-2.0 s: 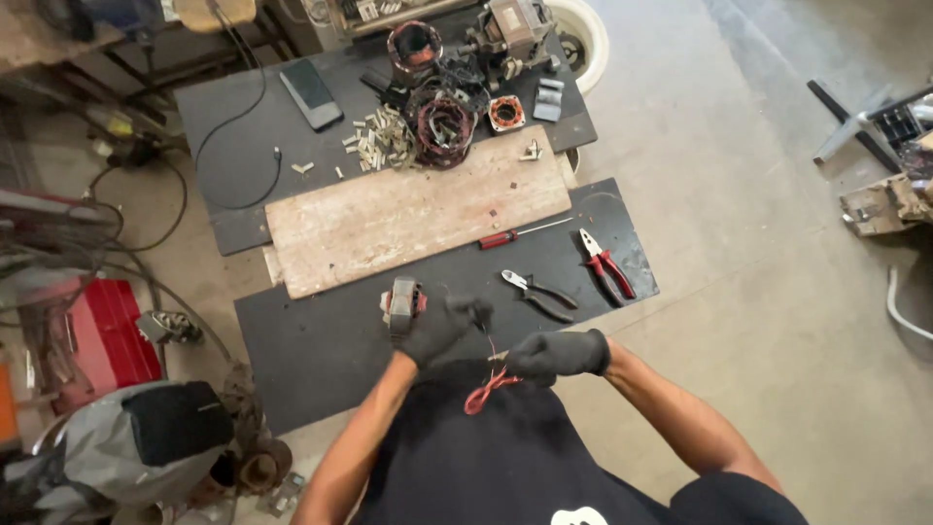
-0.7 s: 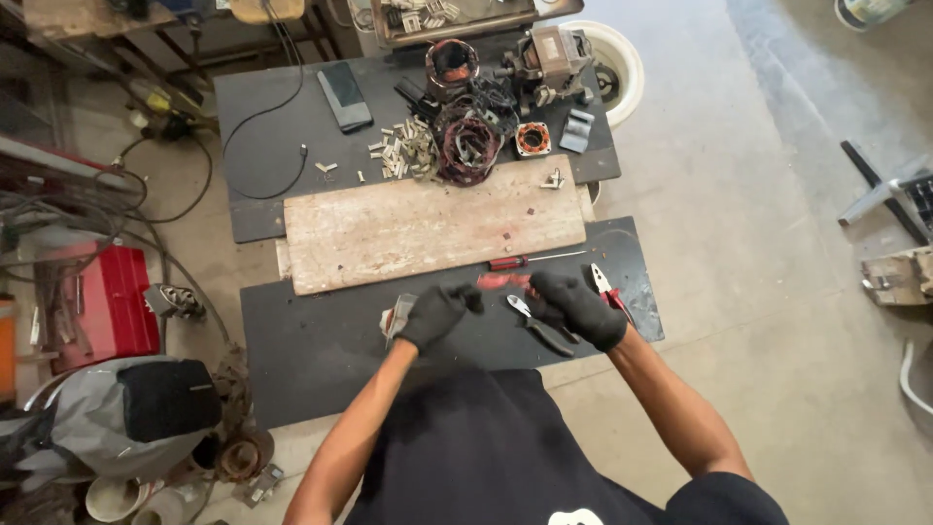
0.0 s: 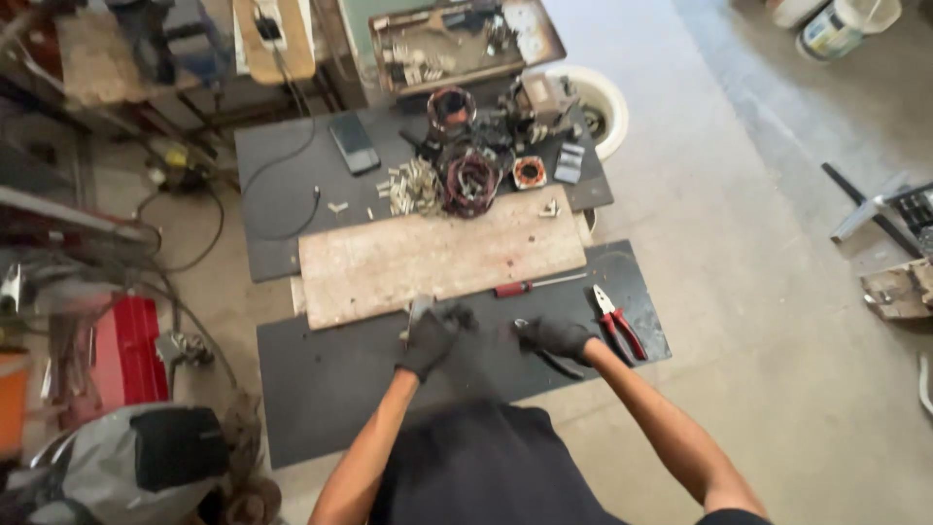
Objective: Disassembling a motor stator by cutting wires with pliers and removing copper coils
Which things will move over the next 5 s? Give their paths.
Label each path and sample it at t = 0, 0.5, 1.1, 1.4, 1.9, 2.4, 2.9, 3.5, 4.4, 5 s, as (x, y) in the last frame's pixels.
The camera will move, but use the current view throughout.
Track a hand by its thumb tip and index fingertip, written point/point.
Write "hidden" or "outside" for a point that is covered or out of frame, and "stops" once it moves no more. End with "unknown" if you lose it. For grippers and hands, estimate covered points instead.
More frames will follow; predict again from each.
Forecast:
grey motor stator with copper windings: (418, 314) (412, 332) (410, 339) (409, 340) (407, 344) (407, 344) (407, 344) (407, 344) (407, 344) (402, 354)
small twisted copper wire bundle: (512, 328) (504, 282) (487, 297) (478, 307) (457, 332) (454, 340) (454, 333) (466, 322) hidden hidden
left hand: (472, 294)/(467, 307) (470, 335)/(471, 332) (476, 342)/(473, 342) (471, 336)/(464, 343) (464, 350)/(469, 352) (471, 349)/(473, 326) (467, 343)/(468, 333) (470, 339)/(471, 332) (376, 369)/(377, 372) (388, 332)/(389, 334)
right hand: (514, 337)/(522, 352) (510, 282)/(514, 298) (500, 316)/(498, 314) (500, 338)/(501, 342) (481, 329)/(486, 351) (477, 344)/(486, 360) (473, 347)/(473, 365) (467, 336)/(463, 318) (452, 358)/(449, 352) (429, 369)/(428, 368)

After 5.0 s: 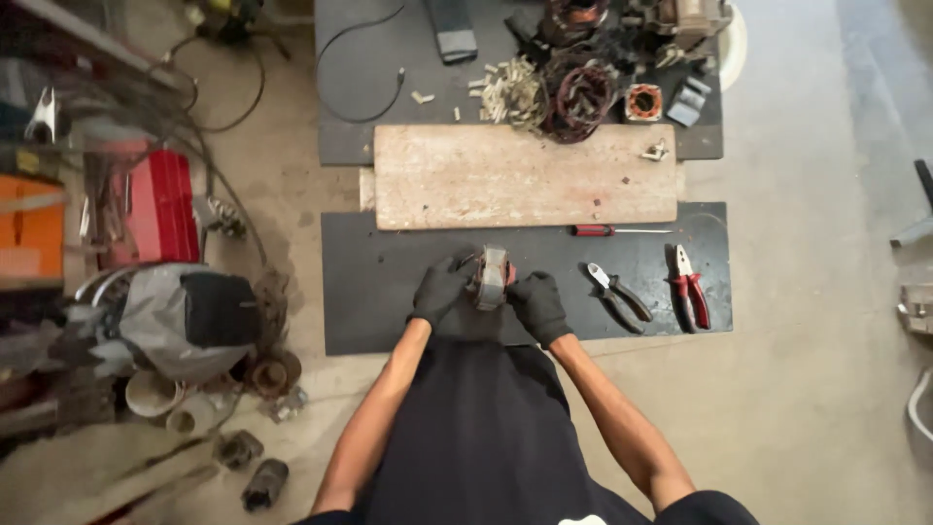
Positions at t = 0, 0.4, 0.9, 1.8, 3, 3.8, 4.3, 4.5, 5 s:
left hand: (483, 251)/(477, 253) (477, 275)/(473, 269) (477, 285)/(472, 277) (486, 294)/(483, 289) (483, 278)/(475, 273) (476, 293)/(473, 293) (474, 289)/(470, 289) (473, 295)/(469, 297) (469, 296)/(468, 298)
right hand: (504, 295)/(503, 294) (525, 284)/(518, 276) (515, 285)/(510, 276) (506, 305)/(506, 297) (507, 295)/(511, 284) (504, 311)/(502, 304) (490, 305)/(493, 301) (501, 303)/(505, 299) (497, 303)/(498, 298)

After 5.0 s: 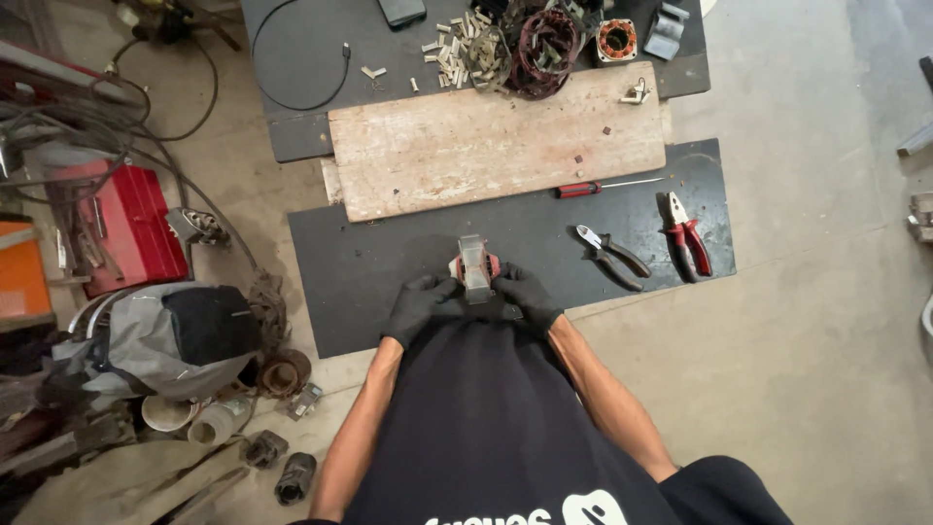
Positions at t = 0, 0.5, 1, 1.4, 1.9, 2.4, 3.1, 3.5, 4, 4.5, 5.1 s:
grey motor stator with copper windings: (474, 268) (473, 266) (474, 266) (474, 268) (478, 268) (476, 266) (462, 286) (469, 287) (465, 293) (466, 299) (469, 265)
red-handled screwdriver: (595, 187) (595, 187) (595, 187) (595, 187) (593, 188) (577, 171) (414, 272) (409, 280) (404, 291) (394, 310) (470, 270)
left hand: (454, 280)/(454, 283) (459, 282)/(456, 286) (460, 279)/(457, 284) (454, 280)/(453, 284) (462, 286)/(464, 279) (467, 294)/(463, 273) (460, 293)/(463, 284) (470, 292)/(467, 285) (453, 290)/(453, 290) (461, 294)/(461, 287) (473, 294)/(472, 284)
right hand: (484, 284)/(484, 278) (481, 282)/(481, 275) (494, 278)/(498, 278) (493, 279)/(497, 276) (581, 193)/(573, 170) (576, 177)/(577, 165) (404, 280)/(394, 256) (402, 288)/(380, 267) (403, 293)/(377, 282) (401, 302)/(371, 303) (466, 287)/(459, 258)

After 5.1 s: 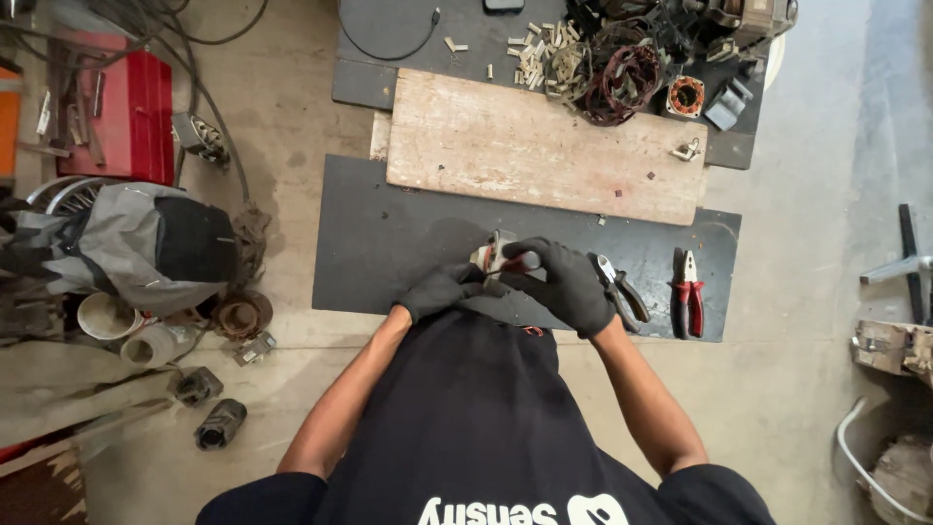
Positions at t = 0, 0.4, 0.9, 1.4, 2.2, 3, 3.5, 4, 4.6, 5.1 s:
grey motor stator with copper windings: (497, 260) (488, 263) (483, 268) (483, 266) (512, 264) (527, 301) (524, 294) (498, 268) (482, 265) (483, 265)
red-handled screwdriver: (518, 262) (521, 253) (498, 233) (505, 227) (601, 243) (579, 249) stops
left hand: (494, 289)/(492, 279) (488, 284)/(490, 275) (484, 285)/(488, 277) (486, 284)/(487, 281) (491, 289)/(500, 273) (514, 319)/(531, 295) (520, 308)/(526, 294) (481, 287)/(486, 279) (455, 257)/(456, 264) (470, 251)/(464, 259)
right hand: (505, 278)/(508, 248) (494, 252)/(505, 230) (477, 229)/(483, 210) (485, 228)/(491, 207) (609, 217)/(608, 215) (578, 266)/(566, 269) (547, 281)/(551, 288) (522, 245)/(517, 247) (510, 281)/(508, 289) (558, 252)/(557, 246)

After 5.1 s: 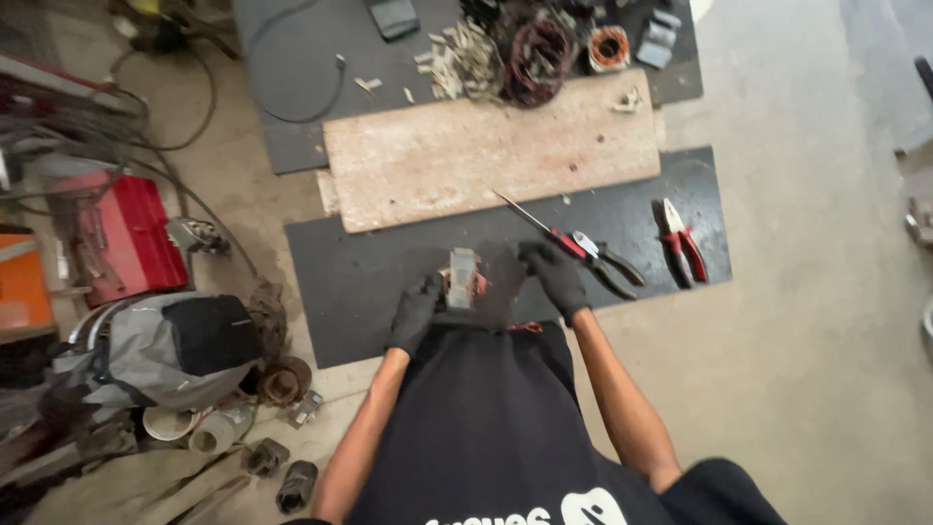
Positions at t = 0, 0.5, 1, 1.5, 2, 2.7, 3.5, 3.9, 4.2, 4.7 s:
small twisted copper wire bundle: (525, 328) (525, 328) hidden hidden hidden (506, 317) (578, 280) (546, 293) stops
left hand: (441, 274)/(441, 282) (413, 259)/(411, 260) (327, 229)/(285, 233) (325, 227)/(283, 232) (323, 227)/(283, 230) (330, 269)/(305, 262) (397, 285)/(391, 277) (411, 280)/(412, 277) (421, 283)/(422, 272) (450, 290)/(447, 285)
right hand: (526, 249)/(525, 243) (445, 142)/(470, 86) (394, 9)/(413, 18) (397, 22)/(416, 15) (402, 7)/(413, 7) (501, 309)/(529, 310) (575, 264)/(580, 263) (485, 286)/(485, 277) (479, 289)/(482, 287) (481, 294)/(484, 293)

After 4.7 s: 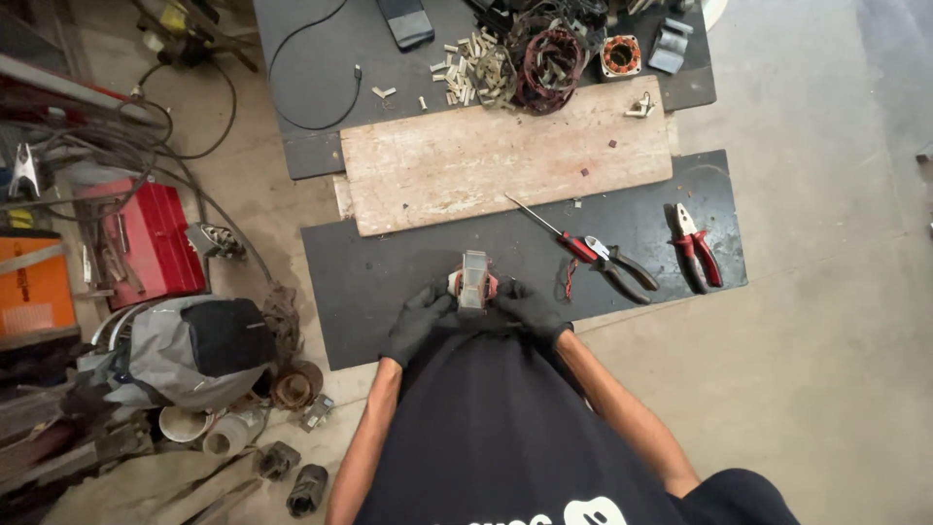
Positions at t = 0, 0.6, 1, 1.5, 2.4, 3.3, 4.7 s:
left hand: (465, 287)/(462, 283) (463, 288)/(466, 290) (449, 284)/(455, 279) (482, 297)/(465, 286) (474, 300)/(469, 290) (468, 301)/(462, 291) (453, 302)/(457, 310)
right hand: (495, 293)/(498, 293) (496, 286)/(500, 281) (483, 289)/(485, 283) (479, 259)/(477, 252) (483, 293)/(479, 283) (478, 287)/(477, 262) (479, 285)/(476, 255)

